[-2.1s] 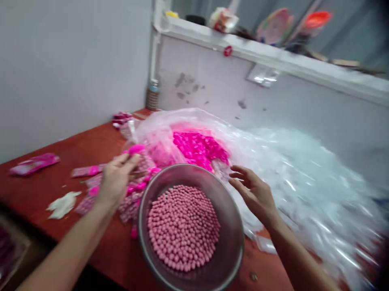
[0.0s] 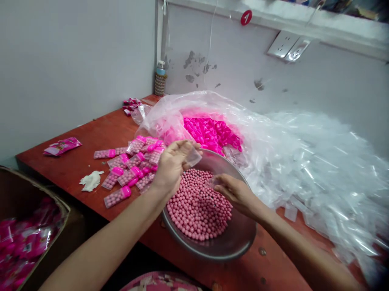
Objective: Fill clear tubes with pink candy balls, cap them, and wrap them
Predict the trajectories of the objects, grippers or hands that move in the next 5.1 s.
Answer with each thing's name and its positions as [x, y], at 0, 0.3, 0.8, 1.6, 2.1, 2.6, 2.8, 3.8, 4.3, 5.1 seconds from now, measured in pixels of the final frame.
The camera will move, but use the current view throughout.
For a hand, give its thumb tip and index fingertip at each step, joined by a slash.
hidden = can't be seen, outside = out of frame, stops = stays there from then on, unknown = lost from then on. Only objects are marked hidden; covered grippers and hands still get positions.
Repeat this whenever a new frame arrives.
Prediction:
clear plastic tube: [213, 183] [203, 183] [182, 192] [199, 175] [194, 176] [194, 171] [196, 169] [195, 170] [190, 174] [188, 175]
clear plastic tube: [193, 157] [197, 163] [203, 172] stops
pink plastic cap: hidden hidden hidden hidden hidden [230, 146] [216, 154] [211, 160] [196, 172] [198, 173]
left hand: [188, 137]/[187, 139] [209, 142]/[205, 135] [182, 158]/[186, 152] [201, 173]/[205, 168] [196, 173]/[197, 169] [195, 170]/[197, 163] [198, 168]/[200, 159] [195, 171]/[201, 168] [190, 175]/[198, 172] [191, 175]/[199, 171]
right hand: [217, 187]/[213, 185] [204, 181]/[205, 184] [185, 197]/[183, 195] [237, 146]/[234, 148] [217, 135]/[218, 134] [229, 143]/[230, 140] [227, 153]/[224, 146] [212, 160]/[207, 148] [204, 179]/[195, 166] [207, 166]/[198, 165]

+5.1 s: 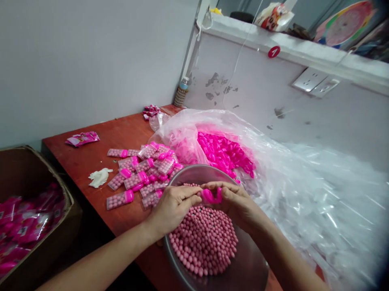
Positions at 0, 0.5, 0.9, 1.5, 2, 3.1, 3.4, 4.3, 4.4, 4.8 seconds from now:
clear plastic tube: [199, 195] [196, 196] [165, 145] [147, 151] stops
clear plastic tube: [211, 192] [211, 192] [211, 192] [209, 189] [207, 202] [190, 195] [204, 191] [204, 190] [205, 190] [206, 200]
pink plastic cap: [210, 196] [204, 198] [172, 139] [154, 145] stops
left hand: [202, 196]/[210, 193] [200, 197]/[208, 196] [174, 153]/[171, 140] [200, 194]/[202, 184] [210, 206]/[214, 191] [183, 184]/[189, 176] [185, 186]/[191, 173] [204, 197]/[213, 188] [206, 198]/[213, 192] [210, 205]/[215, 198]
right hand: [221, 190]/[210, 185] [205, 190]/[199, 185] [219, 186]/[216, 180] [209, 195]/[205, 178] [211, 207]/[206, 193] [192, 204]/[185, 189] [204, 193]/[198, 187] [208, 201]/[204, 185] [213, 200]/[208, 181] [218, 210]/[216, 206]

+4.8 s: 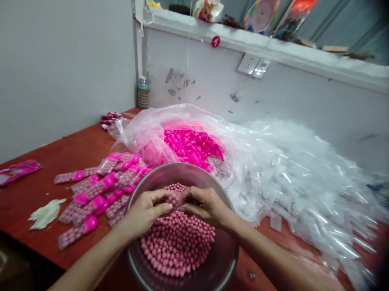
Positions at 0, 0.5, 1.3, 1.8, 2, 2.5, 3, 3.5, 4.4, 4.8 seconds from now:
clear plastic tube: [173, 200] [175, 198] [169, 192] [169, 195] [168, 197] [167, 197] [169, 203] [164, 195] hidden hidden
pink plastic cap: hidden hidden hidden [174, 190] [172, 195] [174, 190] [177, 199] [172, 190] hidden hidden
pile of filled pink-capped tubes: [103, 192] [103, 192] [103, 192] [103, 192] [103, 192] [103, 192] [103, 192] [103, 192] [96, 187] [101, 169]
left hand: [174, 205]/[181, 195] [174, 201]/[177, 193] [171, 190]/[174, 187] [170, 199]/[179, 193] [168, 200]/[177, 191] [169, 194]/[176, 185] [171, 203]/[180, 196] [164, 193]/[171, 183] [135, 212]/[109, 181] [122, 180]/[106, 158]
right hand: [182, 207]/[181, 203] [202, 192]/[202, 190] [209, 171]/[211, 172] [182, 192]/[173, 182] [180, 199]/[167, 188] [187, 195]/[177, 180] [179, 194]/[171, 191] [173, 184]/[167, 187] [134, 193]/[124, 155] [122, 170]/[125, 139]

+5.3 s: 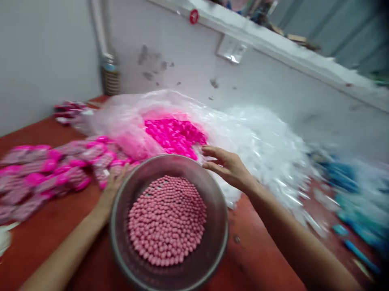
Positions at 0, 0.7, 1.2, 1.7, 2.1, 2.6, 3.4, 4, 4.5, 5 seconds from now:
clear plastic tube: hidden [254, 192] [216, 189] [168, 185] [153, 189] [165, 180] [167, 185] [164, 185] [162, 184] [158, 181]
right hand: [206, 163]/[203, 150] [250, 192]/[256, 193] [208, 181]/[201, 175] [170, 184]/[167, 184] [154, 197]/[148, 187] [166, 192]/[162, 183] [174, 191]/[175, 194] [175, 180]/[169, 180] [183, 139]/[183, 139] unknown

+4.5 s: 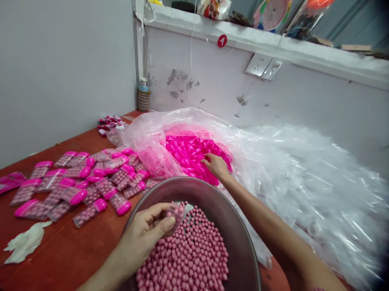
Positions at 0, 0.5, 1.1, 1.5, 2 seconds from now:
clear plastic tube: [174, 216] [171, 212] [168, 224] [164, 216] [165, 225]
pink plastic cap: hidden hidden [176, 221] [173, 208] [178, 217]
left hand: [176, 218]/[180, 207] [173, 214]/[179, 205] [170, 225]/[180, 225] [166, 215]/[175, 205] [172, 226]/[183, 211]

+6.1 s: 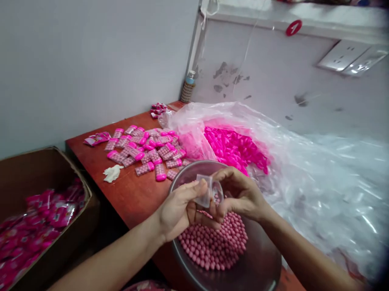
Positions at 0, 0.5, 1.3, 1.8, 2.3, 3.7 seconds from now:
clear plastic tube: [204, 190] [207, 166] [206, 164] [201, 211] [201, 211] hidden
clear plastic tube: [217, 194] [217, 186] [212, 188] [210, 196] [204, 213] [207, 191]
left hand: [207, 182]/[214, 198] [211, 166]/[211, 172] [208, 166]/[210, 165] [207, 186]/[215, 179] [204, 180]/[208, 175] [202, 179]/[205, 169]
right hand: [221, 209]/[216, 182] [219, 192]/[216, 188] [213, 195]/[211, 177] [214, 193]/[209, 186] [206, 217]/[195, 212] [208, 195]/[205, 184]

